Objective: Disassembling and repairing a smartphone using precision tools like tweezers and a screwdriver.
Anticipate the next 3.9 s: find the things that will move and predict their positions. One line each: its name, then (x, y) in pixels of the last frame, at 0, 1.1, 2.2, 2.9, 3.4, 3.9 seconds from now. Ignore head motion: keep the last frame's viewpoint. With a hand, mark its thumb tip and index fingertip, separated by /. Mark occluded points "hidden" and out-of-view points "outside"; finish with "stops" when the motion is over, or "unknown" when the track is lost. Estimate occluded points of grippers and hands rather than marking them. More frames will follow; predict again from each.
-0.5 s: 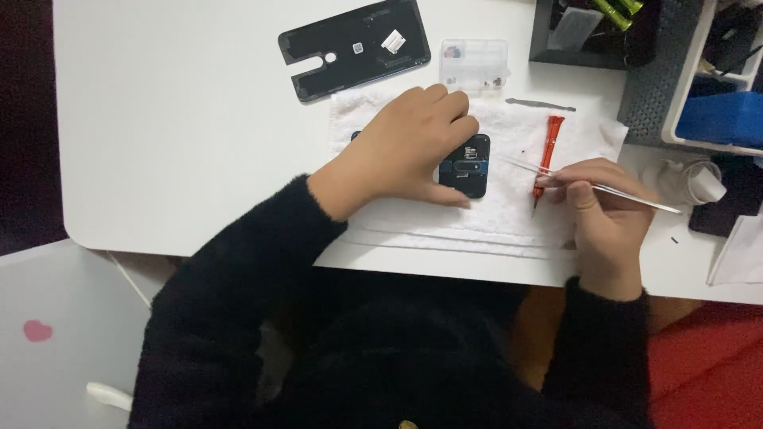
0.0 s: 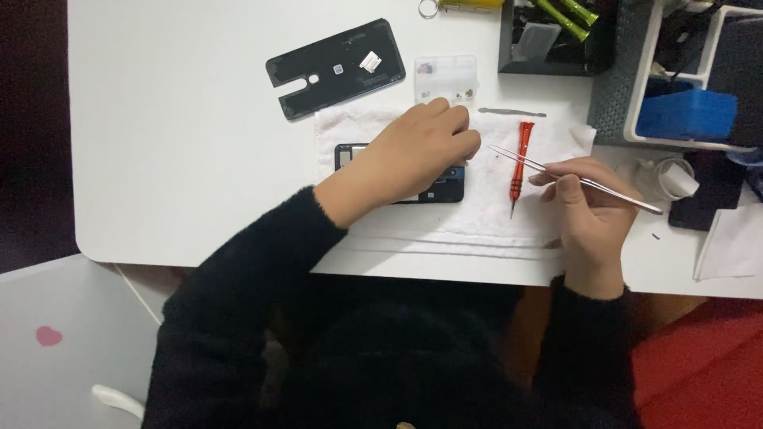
metal tweezers: (575, 179) (562, 204) (562, 205) (566, 202) (567, 190) (552, 182)
left hand: (442, 140)/(449, 154) (477, 143)/(483, 156) (475, 144)/(480, 159) (476, 150)/(480, 163) (469, 135)/(484, 141) (451, 130)/(459, 131)
right hand: (562, 170)/(547, 171) (560, 208)/(535, 184) (554, 212)/(536, 192) (561, 202)/(536, 191) (569, 187)/(543, 184) (535, 177)/(525, 174)

